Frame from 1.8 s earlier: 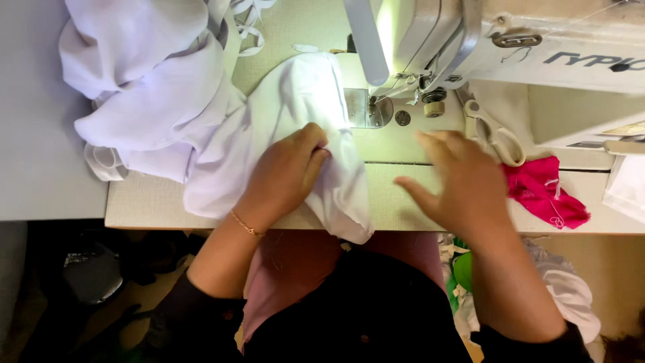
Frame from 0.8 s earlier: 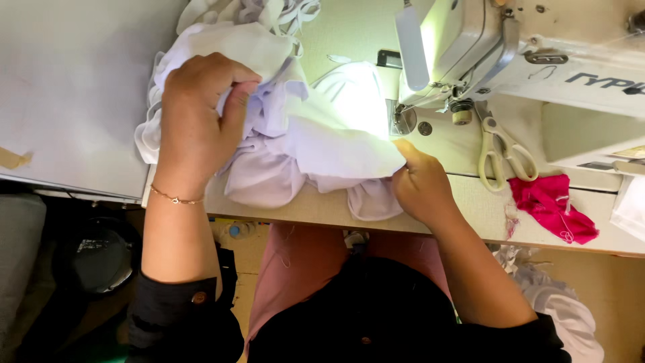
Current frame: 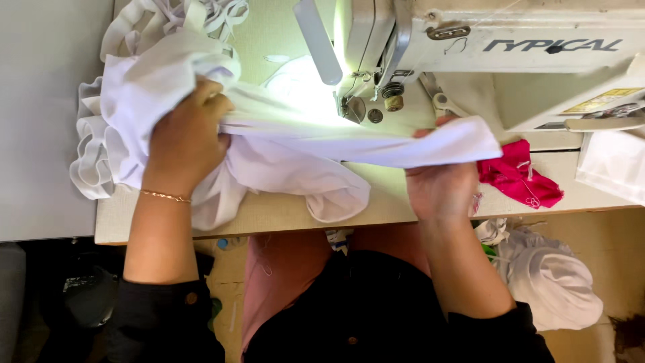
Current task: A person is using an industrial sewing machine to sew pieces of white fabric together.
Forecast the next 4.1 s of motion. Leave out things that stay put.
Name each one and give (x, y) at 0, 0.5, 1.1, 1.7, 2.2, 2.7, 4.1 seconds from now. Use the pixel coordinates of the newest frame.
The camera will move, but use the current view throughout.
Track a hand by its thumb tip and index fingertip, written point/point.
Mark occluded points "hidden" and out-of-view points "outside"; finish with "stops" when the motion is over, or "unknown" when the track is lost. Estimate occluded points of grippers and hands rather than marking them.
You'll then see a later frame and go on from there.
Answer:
white fabric garment: (237, 136) (188, 111) (206, 128) (245, 132) (205, 141) (202, 130) (198, 111)
left hand: (220, 136)/(226, 114) (66, 28)/(56, 54) (342, 172)/(337, 160) (87, 35)/(77, 44) (123, 114)/(117, 118) (166, 146)/(165, 138) (26, 3)/(19, 29)
right hand: (453, 132)/(445, 124) (510, 124)/(513, 127) (443, 150)/(433, 154) (535, 113)/(524, 117) (285, 189)/(289, 178) (350, 113)/(343, 118) (222, 151)/(209, 137)

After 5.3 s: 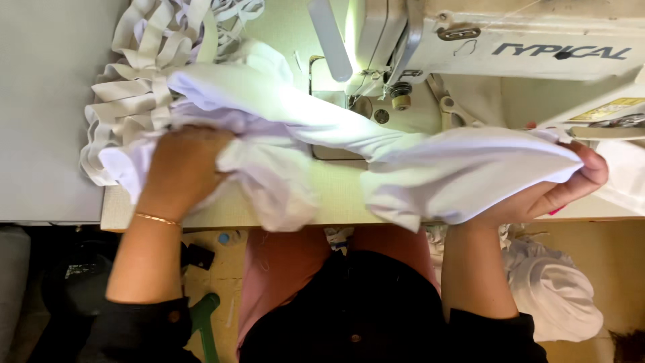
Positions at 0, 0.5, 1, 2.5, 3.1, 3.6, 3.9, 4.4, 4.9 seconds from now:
white fabric garment: (297, 136) (313, 143) (213, 154) (206, 157) (199, 164) (212, 164) (206, 164) (208, 163) (216, 159)
left hand: (228, 164)/(225, 136) (242, 120)/(246, 114) (295, 180)/(301, 142) (324, 202)/(304, 174) (335, 190)/(332, 156) (306, 153)/(291, 154) (318, 169)/(297, 177) (353, 195)/(363, 180) (341, 163)/(346, 170)
right hand: (561, 157)/(569, 153) (634, 162)/(629, 124) (410, 178)/(402, 180) (404, 147)/(427, 122) (347, 187)/(361, 163) (391, 170)/(394, 131) (351, 200)/(360, 156) (371, 183)/(362, 169) (398, 177)/(386, 165)

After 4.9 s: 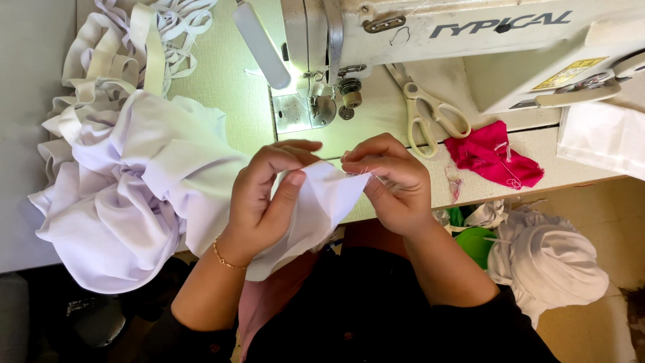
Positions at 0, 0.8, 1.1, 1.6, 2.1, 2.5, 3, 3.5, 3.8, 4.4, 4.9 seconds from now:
white fabric garment: (166, 187) (173, 212) (185, 193) (192, 186) (188, 188) (189, 187) (192, 189) (206, 188) (203, 184) (201, 183) (194, 184)
left hand: (298, 170)/(305, 176) (200, 173)/(208, 187) (266, 137)/(262, 137) (302, 142)/(306, 119) (301, 136)/(305, 118) (278, 113)/(276, 111) (205, 100)/(205, 98) (259, 106)/(256, 105) (252, 122)/(256, 116) (253, 116)/(246, 123) (303, 143)/(301, 147)
right hand: (362, 175)/(348, 164) (318, 277)/(337, 257) (326, 200)/(336, 209) (338, 145)/(332, 120) (337, 159)/(346, 147) (344, 161)/(349, 158) (348, 204)/(349, 211) (378, 171)/(373, 165) (385, 166)/(371, 154) (382, 171)/(361, 163) (343, 157)/(357, 151)

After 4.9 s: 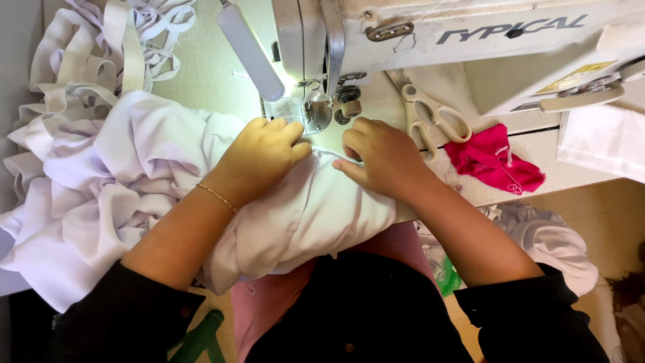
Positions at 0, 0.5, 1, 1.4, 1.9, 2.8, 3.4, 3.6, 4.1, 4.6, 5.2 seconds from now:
white fabric garment: (181, 197) (185, 197) (186, 195) (183, 194) (180, 198) (181, 197) (182, 197) (183, 197) (184, 199) (188, 203) (169, 192)
left hand: (297, 148)/(295, 152) (314, 157)/(306, 141) (304, 141)/(297, 147) (300, 147)/(301, 148) (311, 149)/(307, 145) (306, 148)/(300, 146) (293, 138)/(291, 144) (291, 132)/(288, 143) (293, 122)/(289, 133) (308, 149)/(298, 138) (305, 157)/(301, 115)
right hand: (339, 163)/(353, 157) (336, 153)/(325, 151) (328, 152)/(319, 150) (331, 152)/(322, 151) (328, 157)/(337, 153) (338, 164)/(337, 151) (355, 150)/(337, 144) (358, 150)/(336, 144) (361, 146)/(335, 141) (360, 152)/(344, 151) (336, 163)/(336, 169)

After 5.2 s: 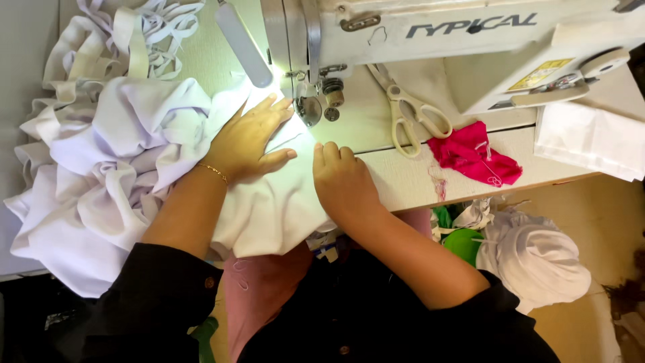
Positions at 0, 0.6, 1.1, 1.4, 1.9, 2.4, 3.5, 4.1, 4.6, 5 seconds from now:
white fabric garment: (166, 182) (153, 160) (153, 161) (152, 160) (158, 159) (167, 161) (148, 169) (174, 179) (181, 186) (177, 191)
left hand: (296, 152)/(293, 114) (291, 141)/(287, 109) (307, 129)/(294, 109) (310, 119)/(291, 99) (306, 120)/(288, 85) (265, 204)/(249, 131) (262, 152)/(265, 158) (354, 306)/(329, 303) (361, 325)/(364, 326) (351, 277)/(344, 268)
right hand: (325, 157)/(325, 163) (314, 151)/(314, 158) (315, 148)/(314, 147) (319, 147)/(314, 133) (315, 148)/(309, 129) (326, 126)/(326, 124) (257, 263)/(261, 230) (364, 237)/(358, 234) (346, 274)/(364, 271) (352, 270)/(357, 267)

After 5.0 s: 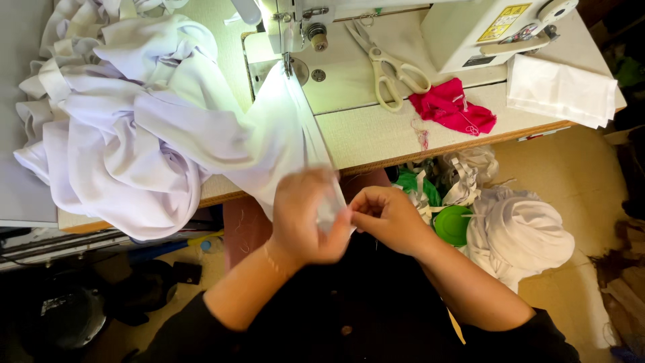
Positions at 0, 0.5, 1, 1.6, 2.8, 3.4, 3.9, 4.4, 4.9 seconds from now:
white fabric garment: (176, 131) (166, 133) (165, 135) (168, 136) (165, 127) (162, 127) (161, 125) (163, 127) (175, 115)
left hand: (342, 202)/(336, 195) (286, 145)/(292, 116) (302, 161)/(306, 165) (322, 216)/(330, 189) (311, 193)/(316, 160) (303, 154)/(307, 129) (296, 127)/(300, 100) (294, 126)/(292, 101) (214, 126)/(221, 131)
right hand: (344, 216)/(349, 214) (350, 226)/(349, 214) (342, 234)/(336, 228) (334, 235)/(335, 237) (324, 199)/(309, 192) (312, 166)/(299, 153) (312, 140)/(299, 128) (317, 128)/(302, 120) (322, 129)/(329, 105)

